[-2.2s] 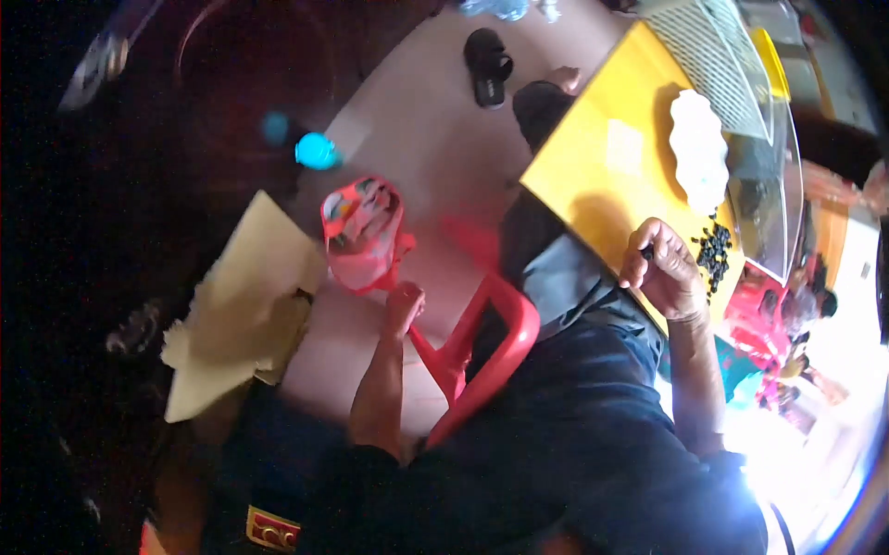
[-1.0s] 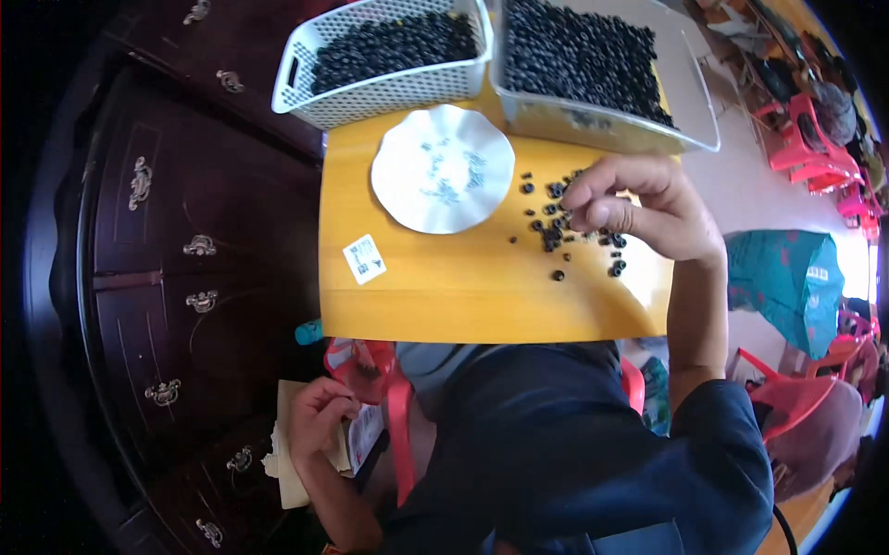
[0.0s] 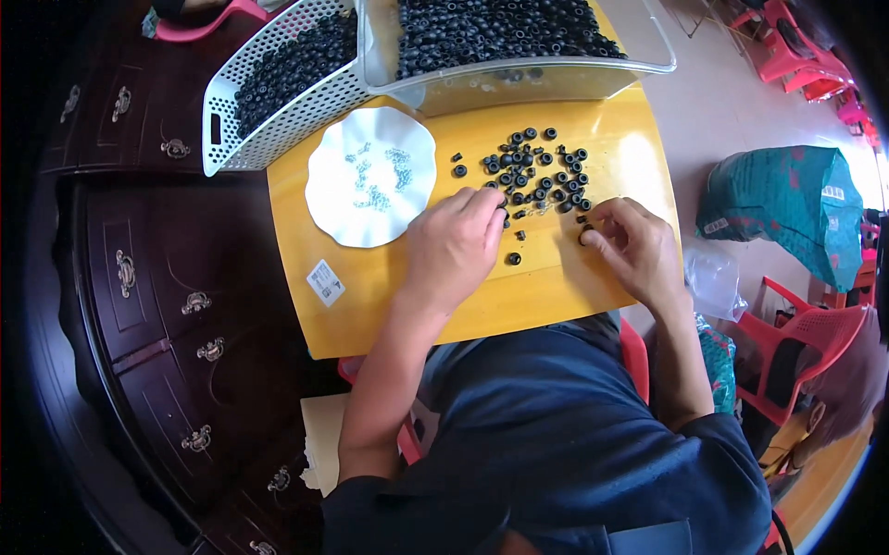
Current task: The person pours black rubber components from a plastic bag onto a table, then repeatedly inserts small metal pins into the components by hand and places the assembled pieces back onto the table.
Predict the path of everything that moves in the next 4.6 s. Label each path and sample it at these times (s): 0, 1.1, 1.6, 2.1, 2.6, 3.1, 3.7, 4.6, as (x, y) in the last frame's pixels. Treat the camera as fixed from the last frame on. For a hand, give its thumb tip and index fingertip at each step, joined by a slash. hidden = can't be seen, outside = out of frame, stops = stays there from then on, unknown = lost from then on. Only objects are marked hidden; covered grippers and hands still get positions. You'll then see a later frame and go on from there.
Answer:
black rubber component: hidden (593, 226) (568, 226) (498, 249) hidden hidden hidden (563, 292)
left hand: (495, 213)/(497, 200) (378, 204)/(374, 186) (373, 191)/(377, 178) (378, 201)/(372, 174) (483, 250)/(495, 212) (421, 230)/(413, 206) (472, 262)/(469, 241) (525, 291)/(521, 285)
right hand: (594, 236)/(602, 219) (594, 234)/(594, 215) (568, 234)/(569, 222) (504, 241)/(487, 242) (501, 231)/(484, 247) (482, 227)/(477, 227) (488, 247)/(482, 263) (574, 292)/(558, 278)

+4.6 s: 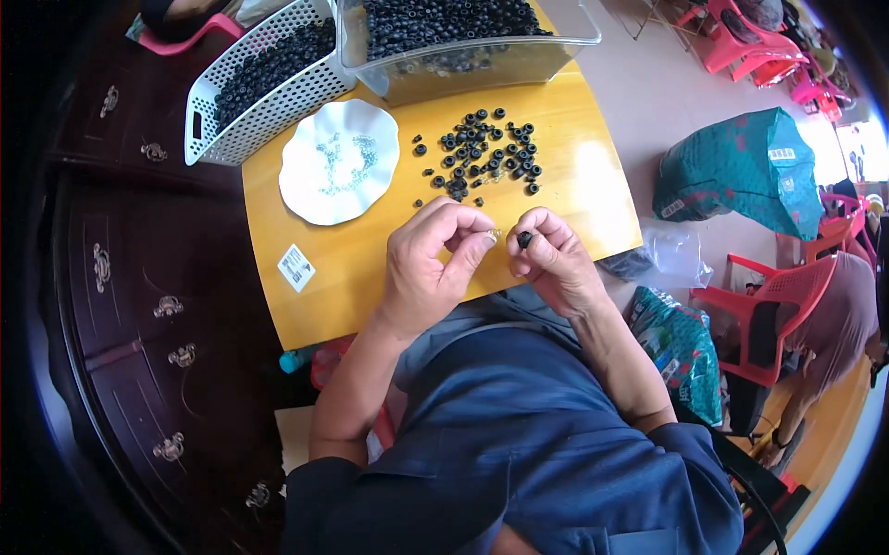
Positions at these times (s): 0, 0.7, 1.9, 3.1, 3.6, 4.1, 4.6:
black rubber component: (524, 239) (551, 305) (528, 295) (526, 316) (532, 328) (533, 359) (506, 351)
small metal pin: (495, 232) (557, 327) hidden hidden hidden hidden hidden
left hand: (488, 236)/(483, 229) (545, 330)/(549, 331) (412, 198)/(407, 192) (524, 330)/(526, 325) (528, 339)/(527, 332) (531, 374)/(538, 352) (520, 372)/(516, 353)
right hand: (534, 234)/(518, 229) (560, 309)/(545, 292) (543, 293)/(526, 292) (539, 316)/(521, 310) (545, 323)/(525, 321) (544, 354)/(525, 349) (509, 342)/(505, 347)

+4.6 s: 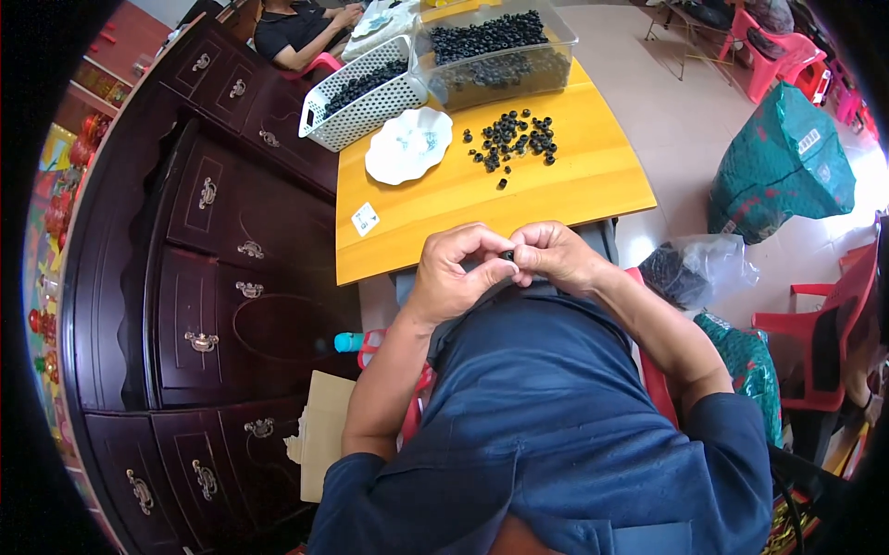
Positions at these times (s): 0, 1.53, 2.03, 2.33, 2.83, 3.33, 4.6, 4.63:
left hand: (516, 271)/(512, 252) (401, 168)/(401, 162) (414, 160)/(415, 160) (417, 159)/(420, 157) (420, 154)/(421, 156) (416, 154)/(416, 146) (524, 207)/(527, 195) (523, 208)/(526, 198)

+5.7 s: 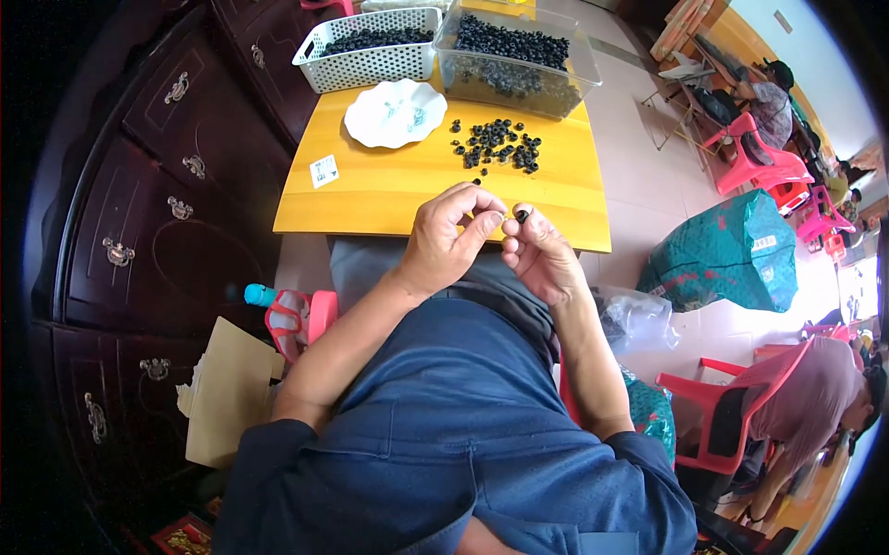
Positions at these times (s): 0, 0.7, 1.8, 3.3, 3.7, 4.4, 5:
black rubber component: (521, 215) (508, 227) (515, 210) (514, 205) (505, 207) stops
left hand: (499, 214)/(498, 211) (502, 229)/(499, 221) (485, 157)/(487, 158) (457, 163)/(457, 162) (500, 205)/(503, 200) (501, 205)/(498, 203) (500, 204)/(496, 203)
right hand: (535, 219)/(521, 211) (518, 228)/(505, 229) (531, 213)/(519, 207) (524, 207)/(516, 202) (517, 212)/(511, 207) stops

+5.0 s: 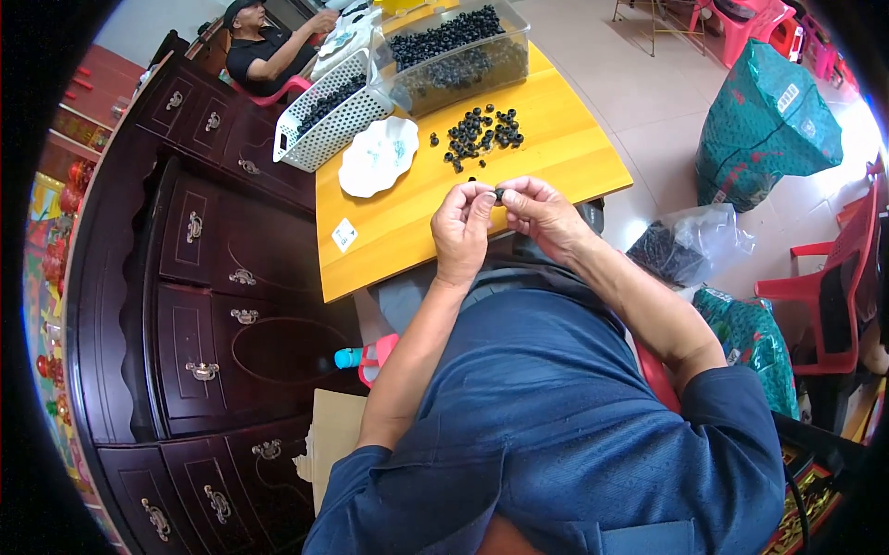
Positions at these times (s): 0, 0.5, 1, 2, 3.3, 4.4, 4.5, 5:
black rubber component: (499, 193) (504, 204) (505, 209) hidden hidden hidden hidden hidden
left hand: (492, 193)/(490, 194) (505, 212)/(507, 194) (503, 217)/(507, 212) (323, 127)/(324, 117) (417, 165)/(416, 165) (486, 224)/(485, 225) (479, 220)/(482, 225) (475, 220)/(475, 220)
right hand: (508, 195)/(505, 188) (515, 203)/(517, 197) (510, 209)/(515, 208) (501, 220)/(506, 221) (492, 222)/(493, 229) (497, 220)/(496, 230) (496, 222)/(494, 231) (504, 161)/(508, 158)

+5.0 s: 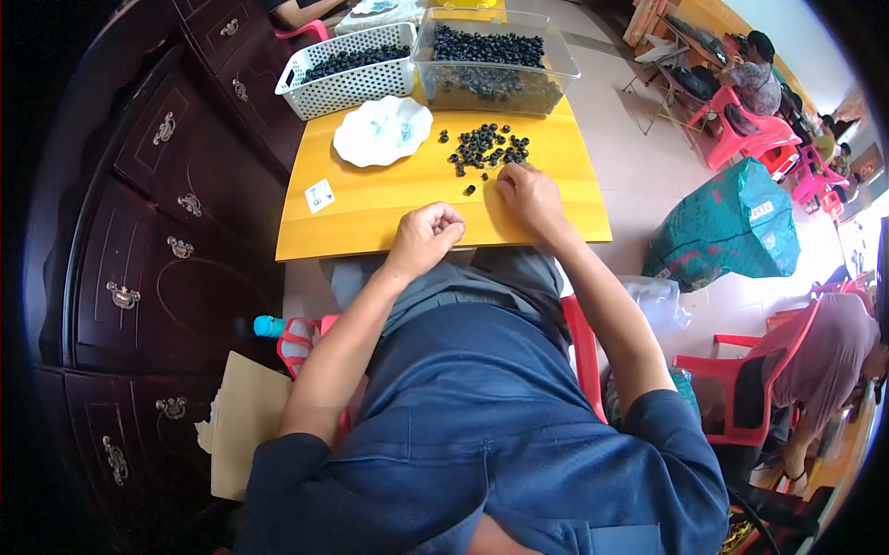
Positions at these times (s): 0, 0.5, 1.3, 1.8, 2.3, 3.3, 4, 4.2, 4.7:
black rubber component: hidden hidden hidden hidden (529, 155) (517, 207) (512, 211) (511, 213) (505, 217)
right hand: (503, 182)/(507, 180) (539, 165)/(539, 159) (525, 176)/(530, 172) (529, 179)/(536, 175) (528, 159)/(532, 151) (528, 209)/(517, 200) (523, 210)/(513, 203) (520, 211)/(514, 208) (515, 216)/(513, 216)

